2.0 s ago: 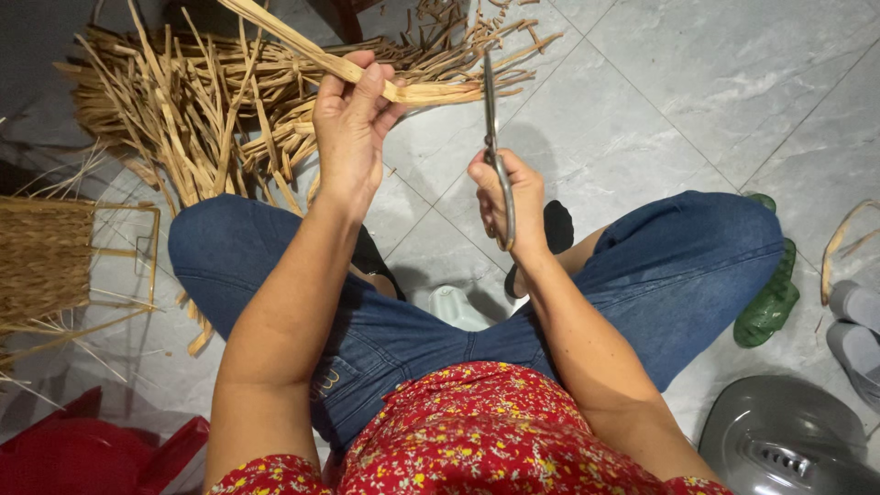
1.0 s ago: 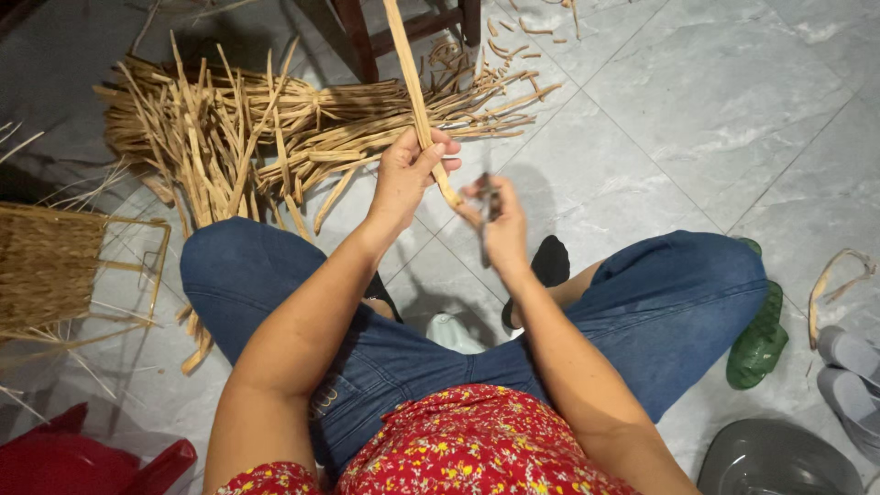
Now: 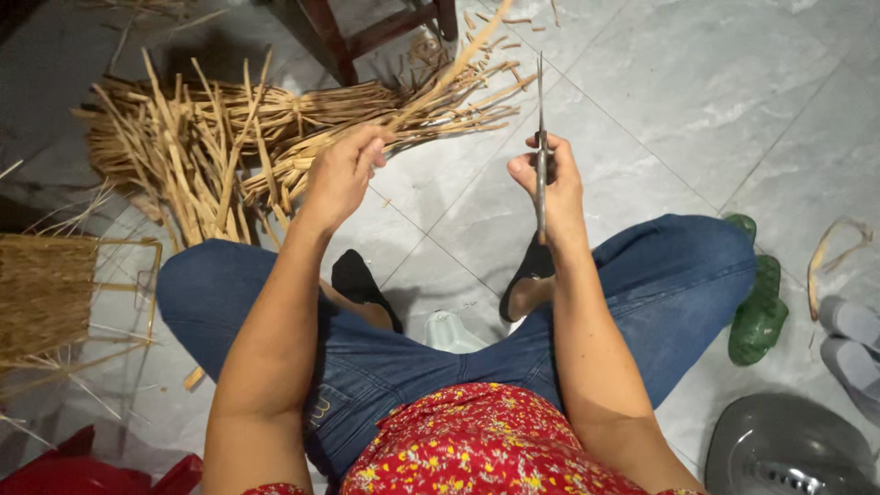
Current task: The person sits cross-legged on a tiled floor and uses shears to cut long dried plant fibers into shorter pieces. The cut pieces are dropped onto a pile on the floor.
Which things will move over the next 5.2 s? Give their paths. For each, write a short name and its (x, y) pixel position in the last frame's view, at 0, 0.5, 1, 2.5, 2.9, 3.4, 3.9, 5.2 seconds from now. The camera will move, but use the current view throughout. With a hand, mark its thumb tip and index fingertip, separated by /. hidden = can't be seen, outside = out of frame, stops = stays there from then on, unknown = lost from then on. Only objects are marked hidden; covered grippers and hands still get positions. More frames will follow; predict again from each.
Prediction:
metal shears: (542, 148) (559, 147) (585, 136) (580, 140) (568, 138) (557, 131) (525, 155) (536, 142)
dried plant fiber strand: (401, 121) (444, 141) (460, 167) hidden hidden hidden hidden hidden
dried plant fiber strand: hidden hidden hidden (346, 183) (413, 163) (409, 147) (415, 148) (437, 167)
left hand: (380, 142)/(390, 137) (400, 160)/(409, 156) (438, 181)/(446, 168) (360, 216)/(349, 204) (436, 189)/(435, 193) (399, 158)/(419, 139) (414, 156)/(424, 162) (433, 170)/(444, 176)
right hand: (511, 166)/(530, 144) (530, 152)/(541, 151) (540, 145)/(560, 127) (552, 138)/(563, 131) (540, 134)/(549, 128) (526, 136)/(534, 124) (490, 170)/(506, 139) (495, 165)/(515, 138)

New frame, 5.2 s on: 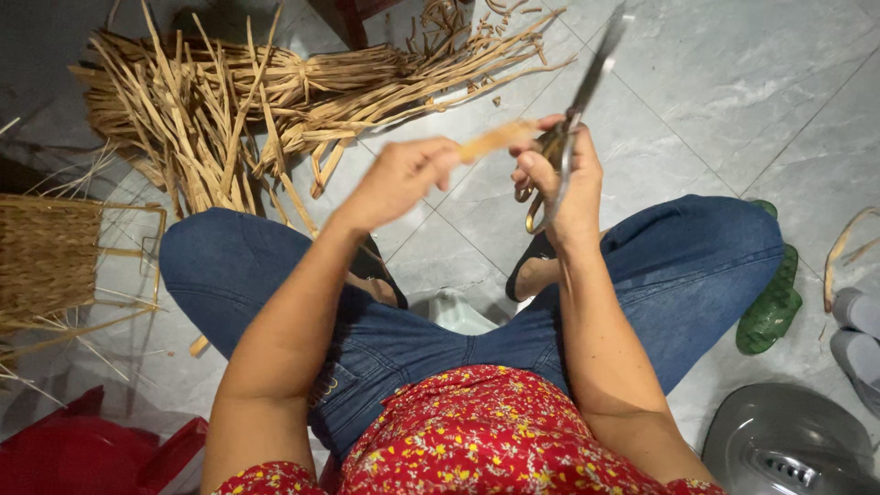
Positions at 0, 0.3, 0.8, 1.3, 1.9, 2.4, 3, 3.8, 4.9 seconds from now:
metal shears: (568, 131) (639, 132) (573, 145) (524, 141) (548, 144) (575, 132) (616, 122) (589, 105) (577, 124)
dried plant fiber strand: (461, 153) (470, 169) (401, 116) (377, 68) (416, 139) (411, 120) (480, 153) hidden hidden
left hand: (457, 156)/(468, 163) (482, 182)/(474, 168) (357, 82)/(377, 75) (375, 103)/(379, 107) (415, 150)/(412, 130) (408, 138)/(403, 109) (429, 186)/(425, 172) (286, 141)/(284, 139) (449, 91)/(461, 80)
right hand: (522, 153)/(544, 125) (591, 133)/(618, 116) (542, 151)/(560, 133) (497, 164)/(518, 141) (520, 169)/(539, 141) (540, 142)/(554, 137) (571, 115)/(602, 99) (547, 115)/(567, 102) (544, 128)/(552, 118)

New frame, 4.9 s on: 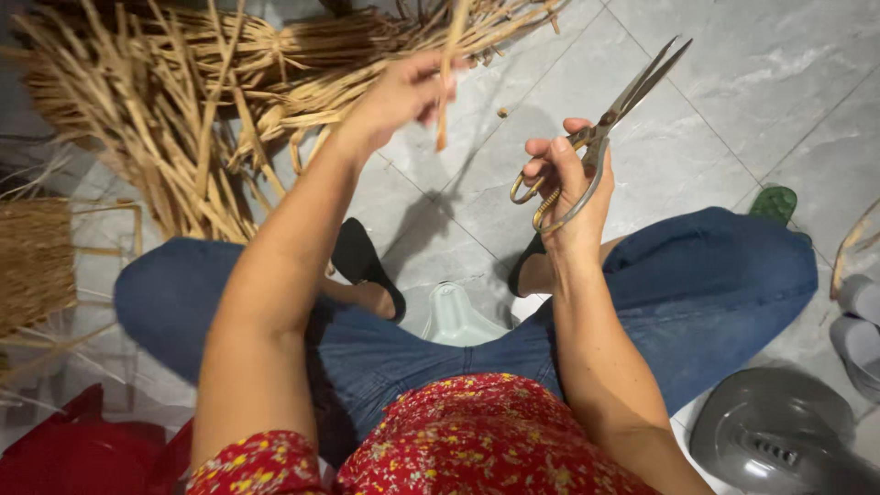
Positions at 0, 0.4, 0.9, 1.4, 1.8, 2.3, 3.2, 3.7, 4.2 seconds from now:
metal shears: (600, 133) (509, 176) (489, 172) (502, 169) (529, 155) (496, 188) (591, 134) (562, 115) (561, 117)
dried plant fiber strand: (451, 55) (312, 41) (286, 85) (286, 78) (378, 70) (363, 67) (353, 115) hidden hidden
left hand: (452, 84)/(465, 69) (342, 47)/(356, 21) (379, 104)/(391, 91) (381, 103)/(392, 90) (454, 154)/(455, 143) (368, 97)/(376, 84) (340, 134)/(348, 122) (156, 139)/(129, 128) (346, 165)/(342, 162)
right hand: (561, 139)/(570, 123) (485, 200)/(487, 169) (462, 200)/(466, 175) (479, 182)/(483, 178) (486, 179)/(502, 154) (476, 196)/(488, 172) (556, 149)/(569, 141) (527, 136)/(543, 124) (529, 134)/(544, 125)

